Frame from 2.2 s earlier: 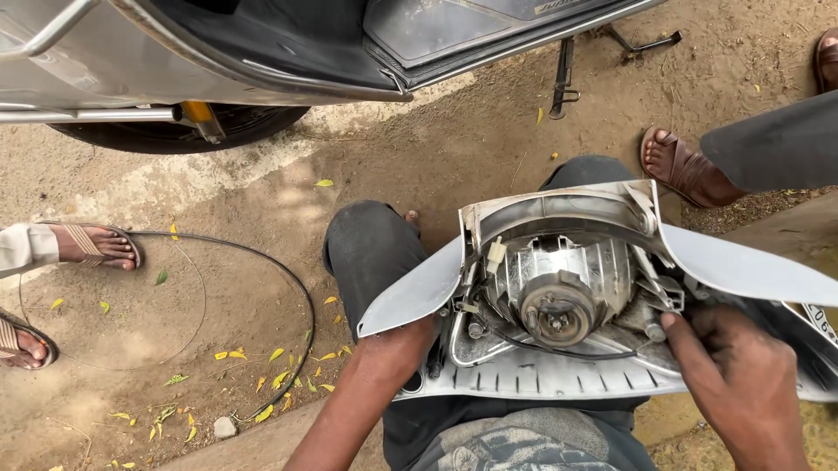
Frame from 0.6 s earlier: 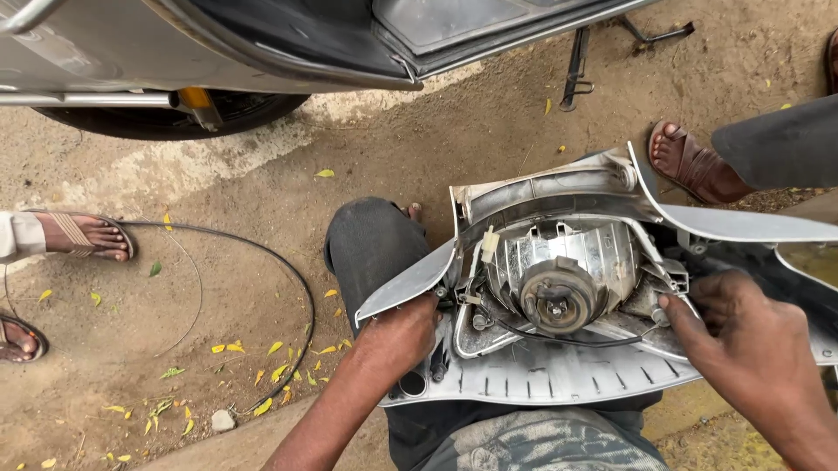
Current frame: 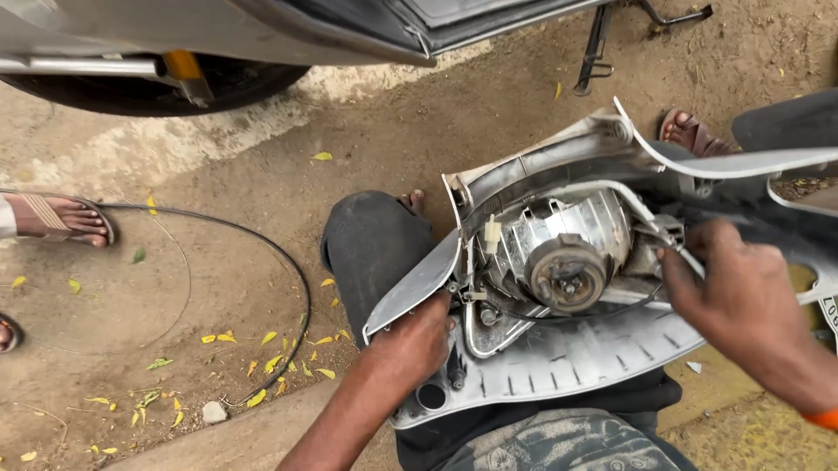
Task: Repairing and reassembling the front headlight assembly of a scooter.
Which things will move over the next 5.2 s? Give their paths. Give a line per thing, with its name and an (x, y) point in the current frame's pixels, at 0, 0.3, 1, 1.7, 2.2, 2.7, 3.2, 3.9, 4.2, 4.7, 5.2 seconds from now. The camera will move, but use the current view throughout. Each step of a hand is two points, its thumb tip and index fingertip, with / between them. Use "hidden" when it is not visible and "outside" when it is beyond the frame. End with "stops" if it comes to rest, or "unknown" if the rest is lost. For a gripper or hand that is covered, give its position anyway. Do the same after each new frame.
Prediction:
silver plastic headlight cowl: (570, 268) (566, 240) (551, 237) (552, 219) (536, 237) (553, 256) (565, 258) (576, 227) (592, 222) (614, 165) (641, 128)
chrome headlight unit: (560, 259) (546, 223) (544, 236) (567, 245) (556, 253) (552, 263) (550, 260) (570, 254) (567, 249) (581, 236) (630, 203)
left hand: (447, 327)/(439, 317) (461, 330)/(450, 294) (551, 435)/(494, 371) (545, 201)/(521, 152) (528, 203)/(514, 159) (513, 212)/(519, 173) (502, 145)/(463, 135) (528, 175)/(503, 174) (535, 167)/(513, 169) (542, 162)/(521, 154) (545, 193)/(521, 171)
right hand: (671, 260)/(700, 248) (645, 205)/(695, 187) (559, 137)/(585, 145) (572, 131)/(575, 134) (546, 147)/(566, 157) (557, 148)/(575, 161) (556, 160)/(572, 165) (562, 187)/(586, 161) (552, 182)/(573, 150) (568, 158)/(601, 122) (628, 124)/(689, 64)

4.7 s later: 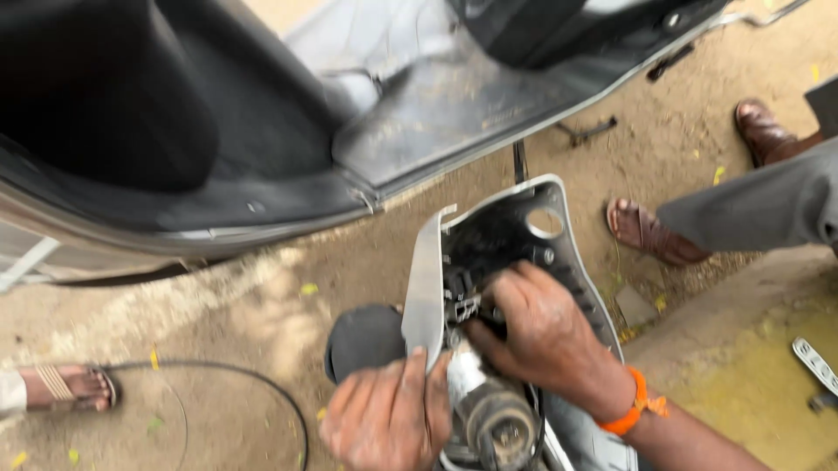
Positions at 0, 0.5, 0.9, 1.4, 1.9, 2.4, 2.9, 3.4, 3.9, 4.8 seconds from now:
silver plastic headlight cowl: (504, 340) (515, 309) (591, 337) (549, 407) (504, 417) (485, 418) (475, 424) (475, 423) (475, 423) (502, 426)
chrome headlight unit: (491, 412) (506, 402) (518, 401) outside (448, 450) (434, 450) (421, 455) (425, 450) (425, 450) (468, 453)
left hand: (437, 354)/(416, 351) (453, 370)/(425, 358) (524, 374)/(506, 353) (560, 411)/(561, 357) (510, 450)/(507, 405) (504, 461)/(498, 422) (503, 457)/(501, 413) (506, 451)/(502, 408) (503, 448)/(497, 408) (540, 447)/(509, 442)
right hand: (471, 327)/(487, 299) (499, 314)/(523, 274) (546, 381)/(578, 340) (569, 448)/(562, 406) (587, 401)/(568, 383) (554, 392)/(526, 374) (536, 395)/(510, 379) (538, 392)/(516, 381) (540, 394)/(517, 371) (572, 401)/(560, 392)

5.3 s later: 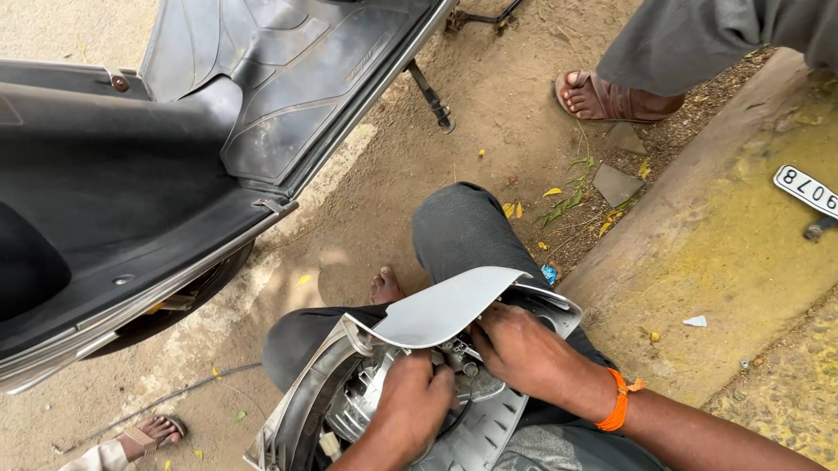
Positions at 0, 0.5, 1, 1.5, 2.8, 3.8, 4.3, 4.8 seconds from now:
left hand: (446, 373)/(438, 383) (444, 374)/(454, 367) (444, 364)/(429, 372) (436, 373)/(443, 366) (468, 382)/(441, 367) (470, 416)/(442, 372) (472, 421)/(437, 370) (472, 413)/(440, 385)
right hand: (474, 333)/(471, 324) (469, 332)/(470, 321) (461, 333)/(458, 317) (476, 335)/(460, 319) (470, 341)/(455, 315) (491, 347)/(467, 320) (487, 343)/(469, 319) (507, 350)/(514, 333)

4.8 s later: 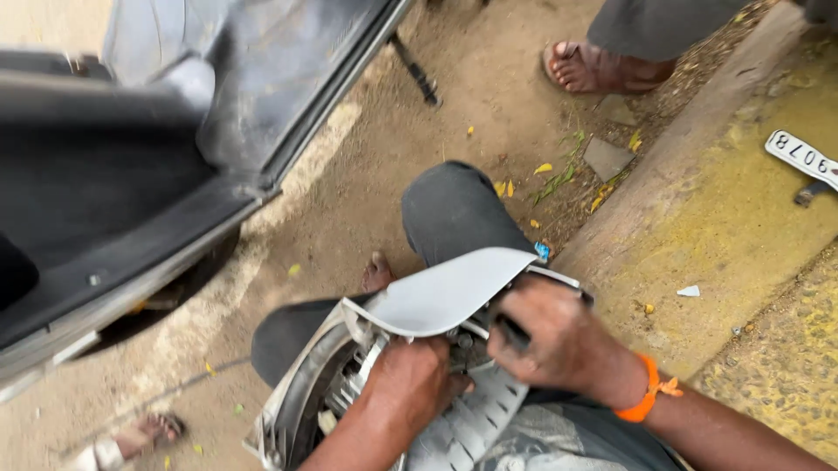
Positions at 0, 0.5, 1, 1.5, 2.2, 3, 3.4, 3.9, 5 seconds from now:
silver plastic headlight cowl: (412, 360) (408, 360) (405, 361) (406, 357) (409, 360) (412, 360) (411, 356) (412, 358) (435, 269)
chrome headlight unit: (371, 390) (367, 390) (364, 389) (367, 386) (369, 388) (374, 386) (371, 378) (385, 380) hidden
left hand: (468, 392)/(434, 365) (461, 382)/(437, 356) (465, 368)/(435, 373) (429, 362)/(437, 340) (420, 351)/(421, 341) (425, 336)/(427, 299) (428, 338)/(430, 321) (407, 352)/(370, 279) (389, 231)/(415, 215)
right hand: (499, 327)/(506, 309) (476, 310)/(470, 292) (469, 309)/(463, 292) (474, 329)/(466, 302) (469, 329)/(463, 301) (456, 299)/(450, 275) (461, 306)/(453, 275) (459, 316)/(460, 282) unknown

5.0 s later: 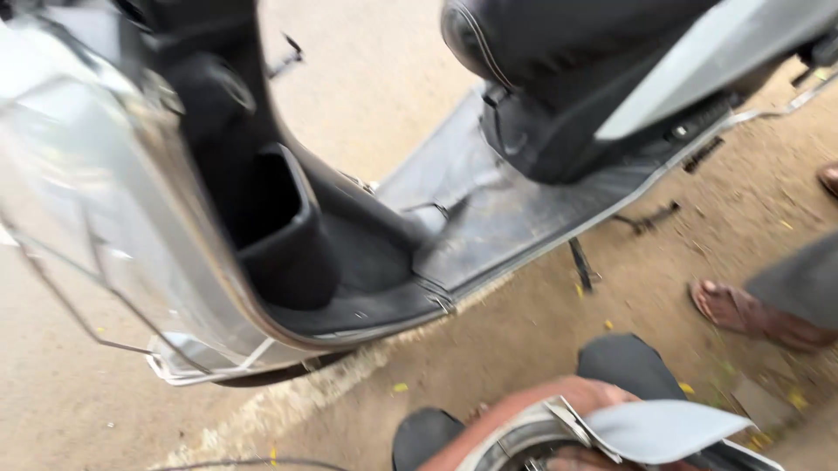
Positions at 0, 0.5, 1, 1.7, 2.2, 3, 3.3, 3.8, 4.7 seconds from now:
silver plastic headlight cowl: (602, 442) (604, 420) (572, 450) outside outside outside outside (549, 444) (541, 392)
chrome headlight unit: hidden hidden hidden outside outside outside outside outside (492, 415)
left hand: (569, 388)/(581, 383) (622, 456)/(625, 446) (624, 412)/(628, 410) (514, 371)/(535, 375) outside outside/(581, 454) outside/(581, 461) (579, 435)/(568, 431) (573, 420)/(547, 401)

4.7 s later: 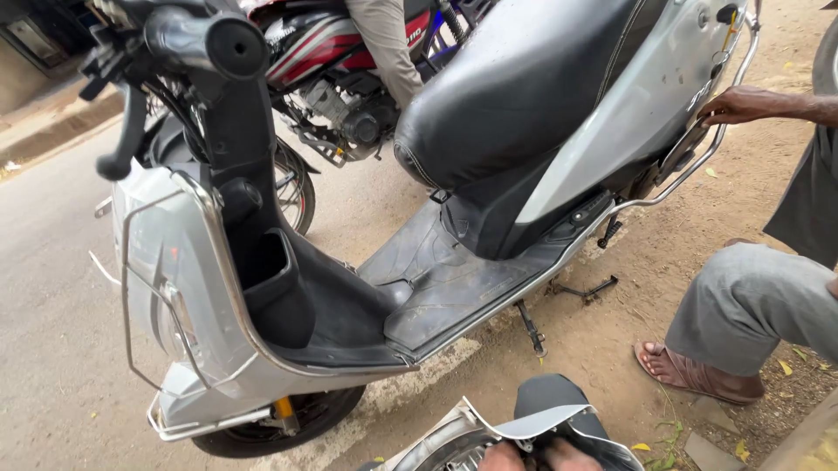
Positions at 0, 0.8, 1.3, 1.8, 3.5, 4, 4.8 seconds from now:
silver plastic headlight cowl: (504, 438) outside outside outside hidden outside (482, 455)
chrome headlight unit: (461, 462) outside outside outside hidden outside (466, 428)
left hand: (532, 463)/(510, 448) (508, 457)/(503, 464) outside/(493, 446) outside/(456, 470) unknown

